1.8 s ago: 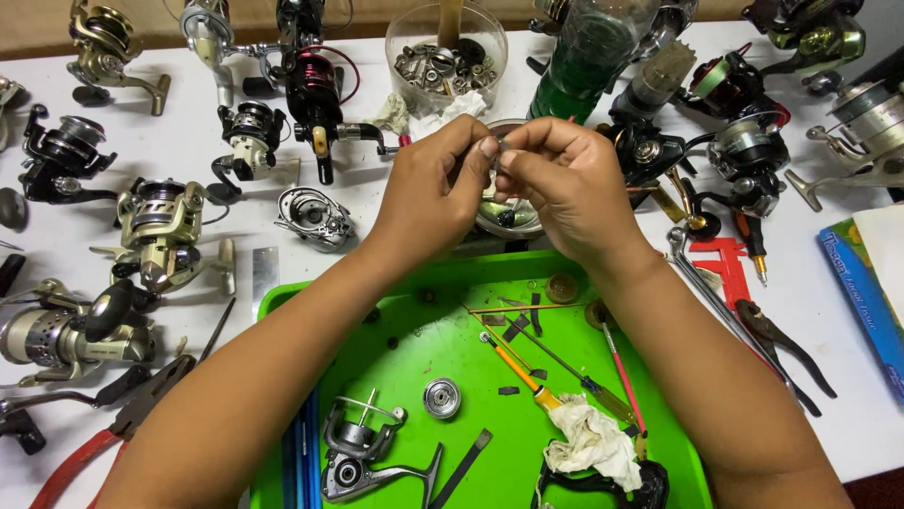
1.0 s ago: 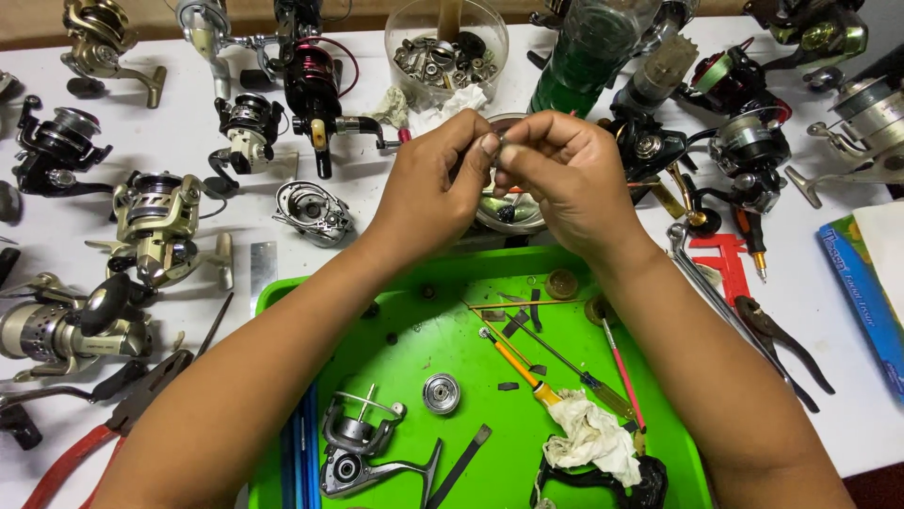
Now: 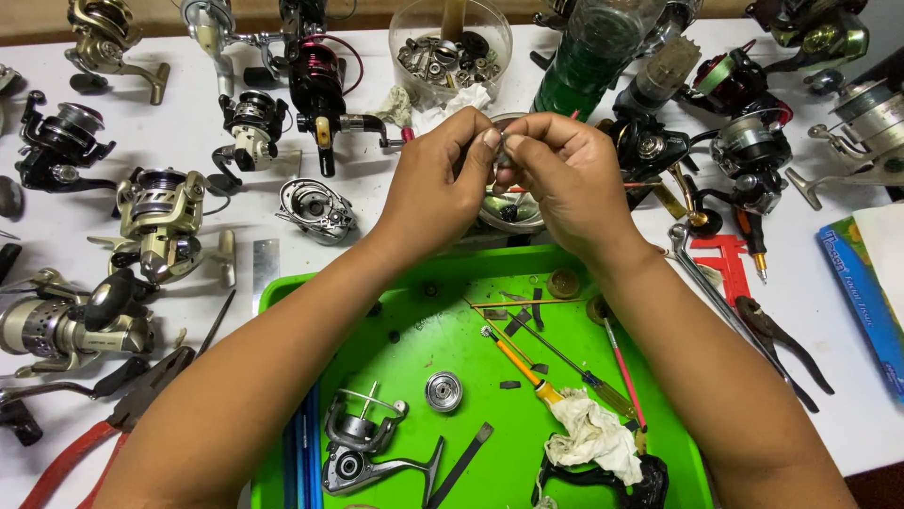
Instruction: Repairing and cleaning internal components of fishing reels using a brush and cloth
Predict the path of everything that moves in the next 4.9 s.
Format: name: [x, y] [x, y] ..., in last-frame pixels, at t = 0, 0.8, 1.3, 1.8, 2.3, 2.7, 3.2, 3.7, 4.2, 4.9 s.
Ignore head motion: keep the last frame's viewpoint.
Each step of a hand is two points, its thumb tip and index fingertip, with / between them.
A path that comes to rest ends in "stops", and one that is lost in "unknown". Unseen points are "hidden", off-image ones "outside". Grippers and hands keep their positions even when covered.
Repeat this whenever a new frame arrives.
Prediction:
right hand: [507, 141]/[503, 134] [504, 138]/[500, 132] [495, 140]/[498, 126] [487, 148]/[493, 127] [491, 145]/[493, 127] [494, 141]/[492, 126] [510, 137]/[504, 127] stops

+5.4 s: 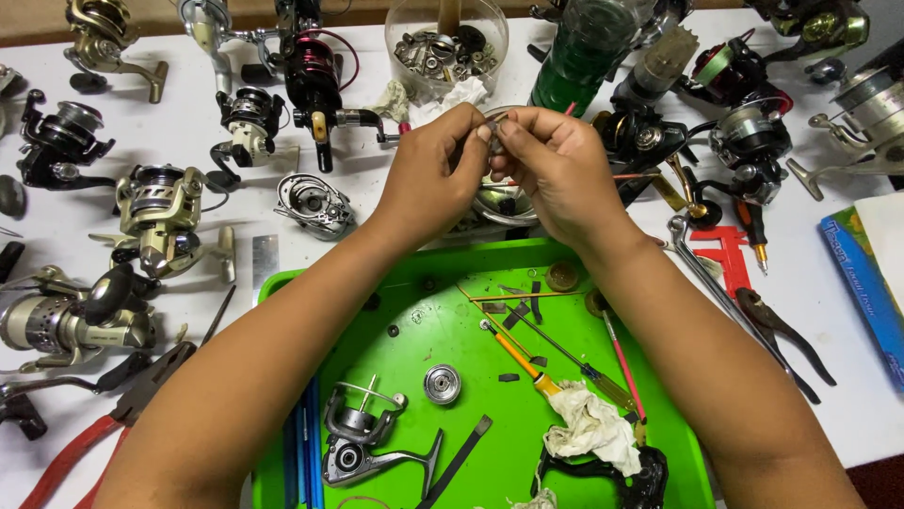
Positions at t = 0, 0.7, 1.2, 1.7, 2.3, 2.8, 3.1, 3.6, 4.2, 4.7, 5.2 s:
left hand: [479, 129]/[487, 151] [477, 127]/[487, 146] [484, 130]/[491, 145] [476, 128]/[488, 149] [479, 131]/[491, 149] [473, 126]/[488, 144] [484, 128]/[493, 142] [487, 127]/[488, 126] [477, 119]/[483, 124] [484, 136]/[490, 134] [478, 129]/[484, 134]
right hand: [504, 125]/[496, 128] [499, 134]/[491, 125] [504, 128]/[493, 127] [503, 135]/[496, 126] [502, 135]/[496, 126] [489, 141]/[493, 126] [507, 135]/[511, 127] [503, 127]/[508, 134] [506, 130]/[497, 151] [505, 134]/[502, 161] [519, 119]/[509, 133]

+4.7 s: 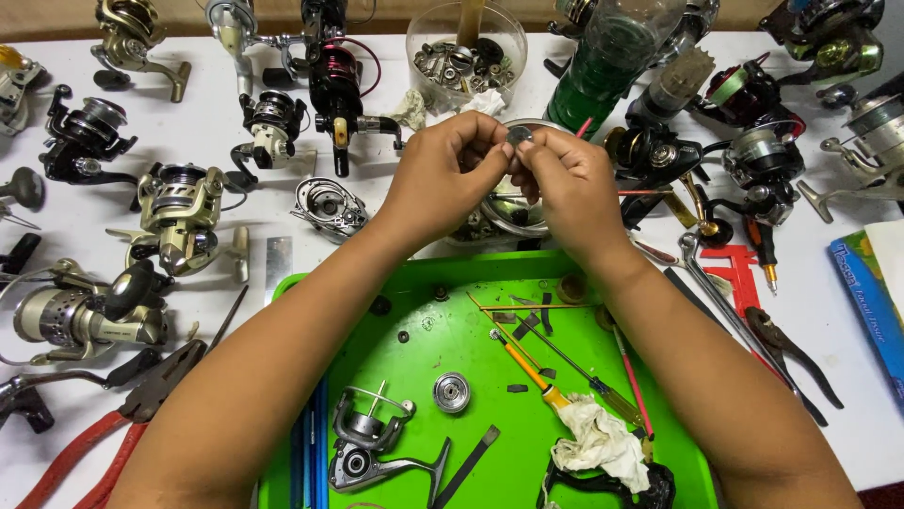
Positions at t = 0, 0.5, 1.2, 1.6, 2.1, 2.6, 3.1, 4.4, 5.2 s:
right hand: [523, 146]/[519, 173] [539, 132]/[529, 145] [521, 147]/[512, 164] [528, 144]/[522, 179] [525, 154]/[515, 188] [522, 152]/[513, 186] [519, 151]/[508, 175] [515, 153]/[507, 186] [519, 152]/[513, 184]

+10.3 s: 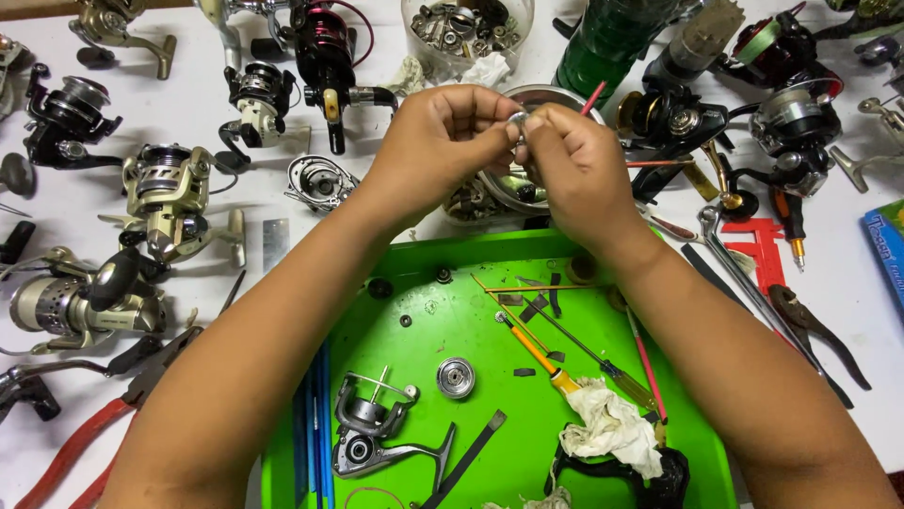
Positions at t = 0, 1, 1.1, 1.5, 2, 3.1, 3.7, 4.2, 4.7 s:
small dark grey reel part: [520, 123] [523, 103] [521, 102] [525, 103] [525, 113] [525, 108] [529, 108] [528, 108] [543, 93]
left hand: [518, 130]/[522, 121] [509, 107]/[508, 107] [510, 103]/[509, 100] [509, 108]/[510, 105] [514, 117]/[519, 109] [515, 120]/[519, 115] [518, 105]/[523, 116] [523, 117]/[529, 110] [511, 103]/[514, 89]
right hand: [530, 119]/[527, 162] [538, 100]/[514, 127] [541, 95]/[515, 125] [544, 100]/[521, 130] [528, 120]/[522, 166] [532, 117]/[521, 142] [526, 123]/[521, 159] [534, 120]/[518, 142] [553, 106]/[530, 129]

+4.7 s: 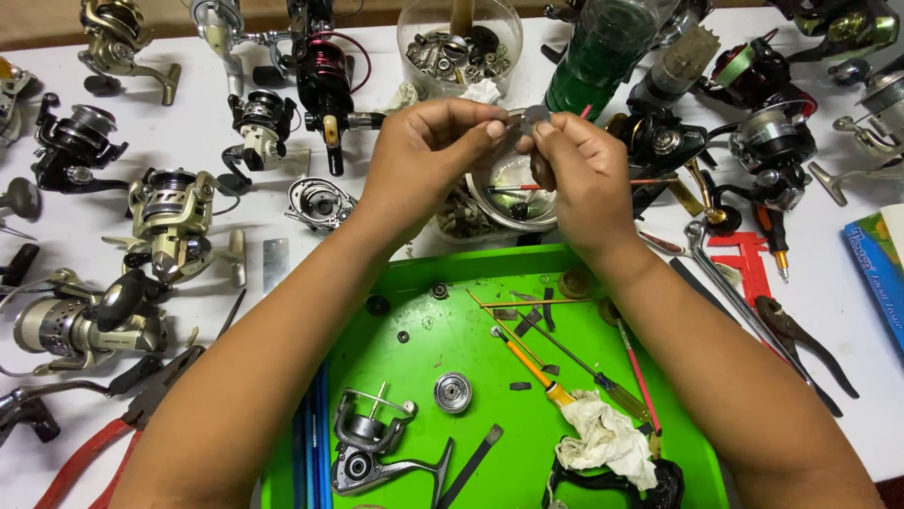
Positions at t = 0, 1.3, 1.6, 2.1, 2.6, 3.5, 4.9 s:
small dark grey reel part: [531, 117] [512, 137] [507, 140] [508, 148] [507, 130] [511, 128] [504, 146]
left hand: [501, 128]/[504, 114] [501, 135]/[500, 133] [500, 138]/[500, 139] [498, 149]/[504, 150] [493, 130]/[498, 129] [490, 123]/[488, 115] [497, 147]/[503, 140]
right hand: [541, 129]/[520, 150] [519, 143]/[515, 157] [511, 146]/[502, 157] [517, 145]/[510, 160] [520, 139]/[513, 124] [525, 132]/[526, 113] [511, 148]/[505, 165]

